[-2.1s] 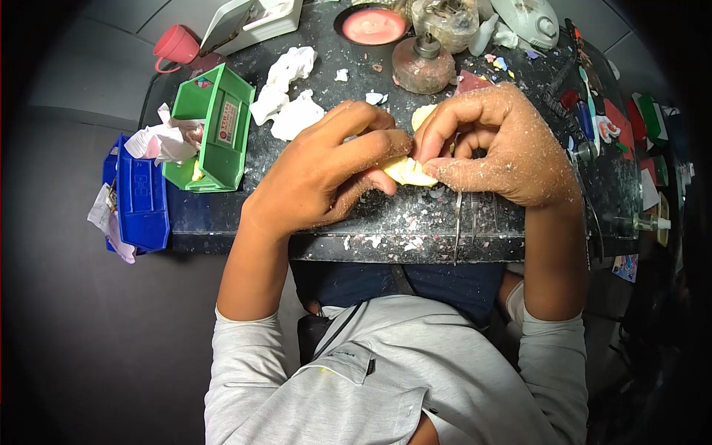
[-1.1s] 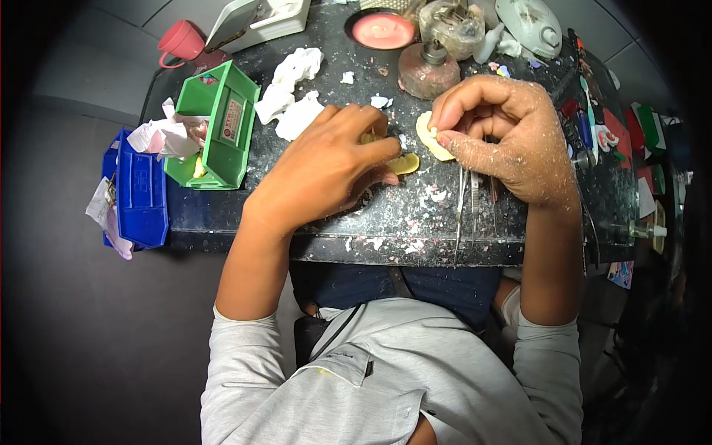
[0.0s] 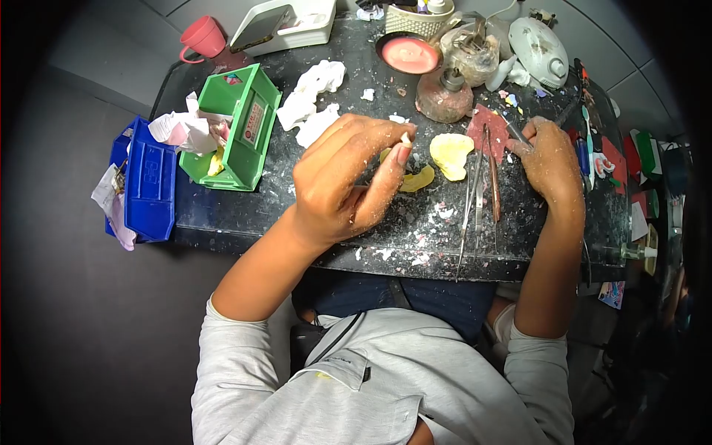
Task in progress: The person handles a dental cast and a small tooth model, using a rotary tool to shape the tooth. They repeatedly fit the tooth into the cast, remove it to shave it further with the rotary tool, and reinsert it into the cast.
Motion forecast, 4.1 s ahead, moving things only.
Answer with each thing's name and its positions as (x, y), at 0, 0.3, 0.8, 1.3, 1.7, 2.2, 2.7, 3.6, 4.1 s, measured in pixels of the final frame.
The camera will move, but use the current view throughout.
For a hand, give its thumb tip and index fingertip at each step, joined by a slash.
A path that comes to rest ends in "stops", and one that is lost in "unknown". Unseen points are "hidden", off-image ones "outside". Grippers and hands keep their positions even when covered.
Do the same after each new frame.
small white tooth model: (406, 139) (409, 144) (421, 158) (423, 159) (423, 158) (423, 157) (424, 156) stops
dark rotary tool handpiece: (523, 139) (529, 108) (456, 164) stops
left hand: (397, 141)/(403, 127) (398, 147)/(405, 131) (415, 166)/(421, 144) (413, 170)/(417, 145) unknown
right hand: (513, 143)/(531, 141) (516, 116)/(524, 111) (403, 191)/(442, 177) (404, 186)/(443, 174) (406, 187)/(446, 175) (407, 186)/(443, 172) (410, 187)/(440, 174) (410, 181)/(445, 172) (411, 180)/(443, 168)

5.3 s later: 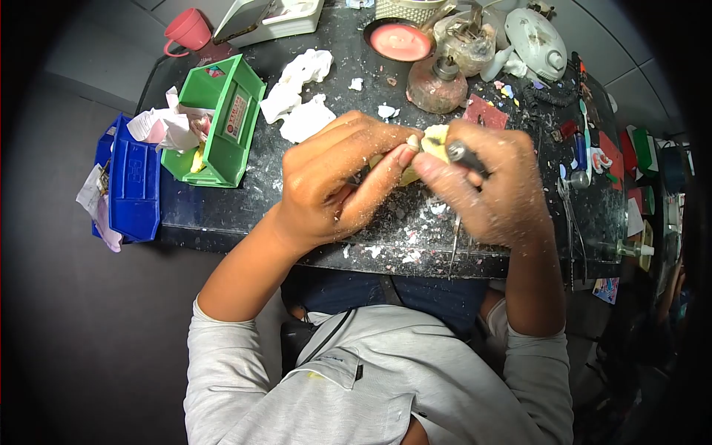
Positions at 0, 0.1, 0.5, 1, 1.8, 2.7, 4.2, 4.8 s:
yellow horseshoe-shaped dental cast: (407, 176) (407, 176) (407, 176) (407, 176) (410, 167) (412, 178) (412, 197) (414, 200)
small white tooth model: (413, 141) (405, 132) (391, 114) (406, 125) (428, 153) (428, 175) (429, 197) (430, 202)
dark rotary tool handpiece: (466, 157) (506, 121) (528, 122) (537, 137) (557, 176) (557, 176) hidden hidden
left hand: (403, 151)/(409, 135) (393, 143)/(402, 125) (385, 122)/(398, 109) (401, 132)/(411, 127) (384, 175)/(398, 152) (402, 192)/(409, 166) (407, 222)/(415, 180) (406, 222)/(415, 186)
right hand: (418, 162)/(461, 170) (478, 118)/(488, 135) (523, 127)/(528, 123) (468, 120)/(475, 96) (435, 156)/(432, 141) (437, 177)/(428, 171) (442, 197)/(429, 191) (441, 208)/(430, 198)

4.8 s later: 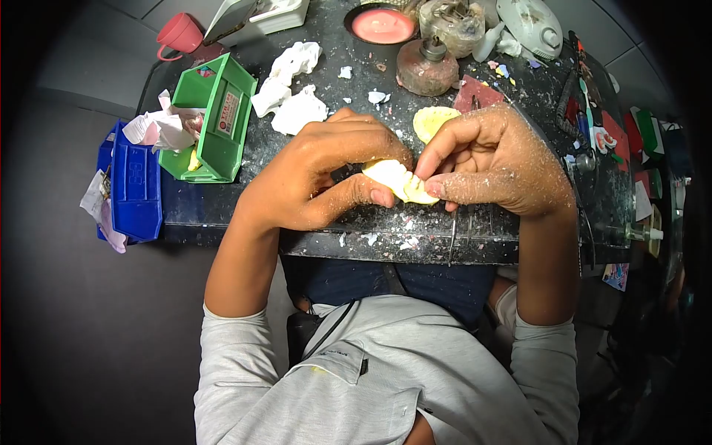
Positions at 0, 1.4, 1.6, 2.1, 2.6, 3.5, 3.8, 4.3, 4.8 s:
yellow horseshoe-shaped dental cast: (398, 181) (387, 136) (387, 156) (397, 152) (384, 161) (360, 141) (372, 116) (380, 116) (386, 122)
small white tooth model: (419, 184) (423, 136) hidden hidden hidden hidden (413, 99) (418, 130) (416, 137)
left hand: (394, 206)/(404, 168) (390, 162)/(371, 119) (354, 236)/(328, 203) (380, 164)/(347, 125) (384, 214)/(333, 214) (396, 186)/(257, 75) (375, 143)/(334, 59) (363, 120)/(382, 87) unknown
right hand: (430, 189)/(420, 180) (427, 162)/(429, 142) (432, 163)/(432, 142) (430, 154)/(417, 131) (435, 160)/(410, 127) (428, 129)/(413, 84) (432, 128)/(423, 85) (437, 127)/(415, 109) (430, 135)/(412, 127)

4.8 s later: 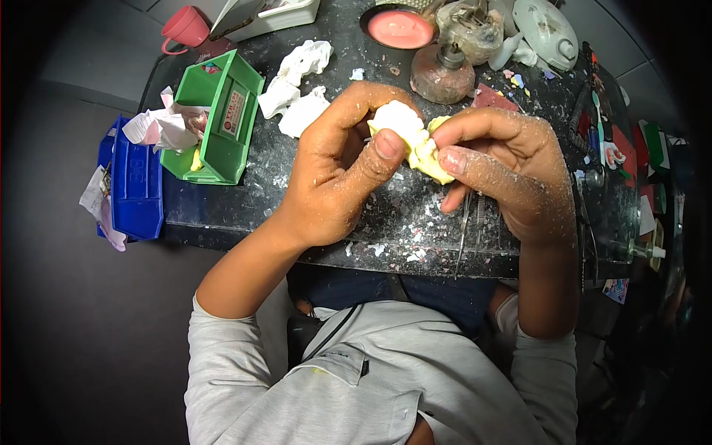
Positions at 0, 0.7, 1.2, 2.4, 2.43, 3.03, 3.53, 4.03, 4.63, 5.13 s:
yellow horseshoe-shaped dental cast: (406, 139) (413, 147) (413, 148) (414, 153) (414, 153) (414, 153) (415, 154) (421, 164) (424, 182) (434, 182)
small white tooth model: (434, 152) (436, 162) hidden (437, 167) (437, 167) (438, 168) (438, 168) (441, 174) (446, 183) (446, 183)

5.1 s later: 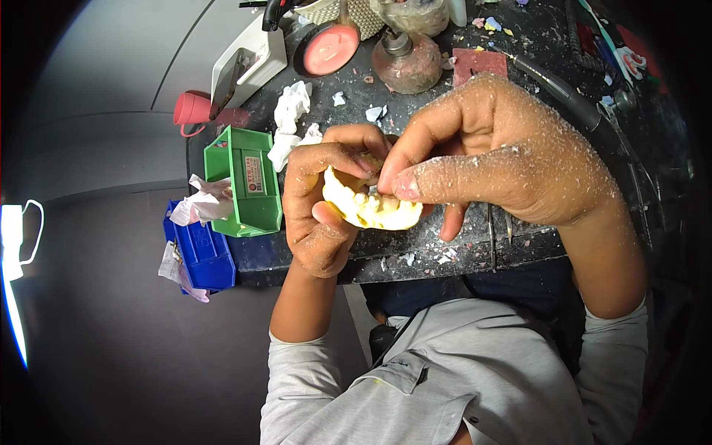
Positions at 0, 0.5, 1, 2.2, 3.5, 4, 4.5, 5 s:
small white tooth model: (388, 200) (388, 198) (391, 190) (354, 141) hidden (381, 138) (355, 131) (338, 137)
dark rotary tool handpiece: (563, 92) (563, 92) (563, 92) (563, 92) (563, 92) (563, 92) (532, 59) (475, 46)
left hand: (326, 233)/(359, 159) (327, 220)/(360, 155) (338, 235)/(351, 167) (354, 150)/(352, 134) (375, 150)/(371, 141) (378, 155)/(372, 135) (356, 144)/(354, 127) (338, 151)/(335, 130)
right hand: (400, 183)/(386, 188) (401, 198)/(390, 189) (401, 202)/(393, 185) (384, 159)/(356, 149) (438, 156)/(431, 143) (388, 135)/(387, 135) (514, 60)/(527, 39) (448, 50)/(459, 41)

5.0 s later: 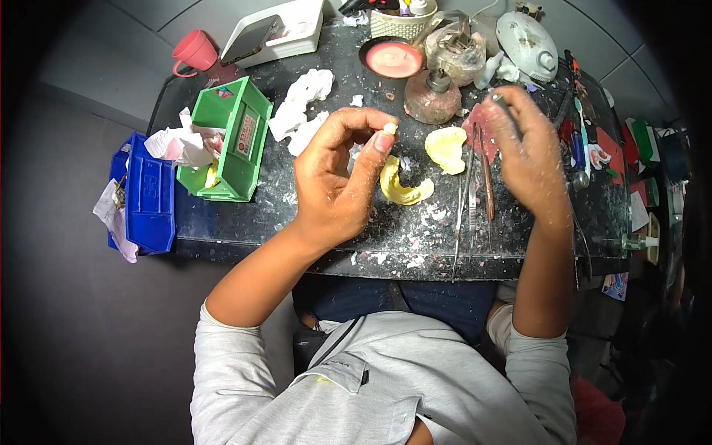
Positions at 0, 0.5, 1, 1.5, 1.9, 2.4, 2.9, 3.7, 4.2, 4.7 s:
small white tooth model: (390, 129) (401, 139) stops
dark rotary tool handpiece: (506, 113) (435, 154) stops
left hand: (387, 140)/(388, 123) (397, 148)/(398, 133) (398, 149)/(397, 135) (396, 150)/(397, 130) (397, 151)/(398, 131) (396, 148)/(400, 134) (395, 148)/(397, 132) (392, 147)/(397, 136) (392, 147)/(396, 134) (394, 148)/(397, 130)
right hand: (487, 107)/(489, 104) (386, 176)/(425, 159) (384, 174)/(422, 162) (384, 173)/(424, 161) stops

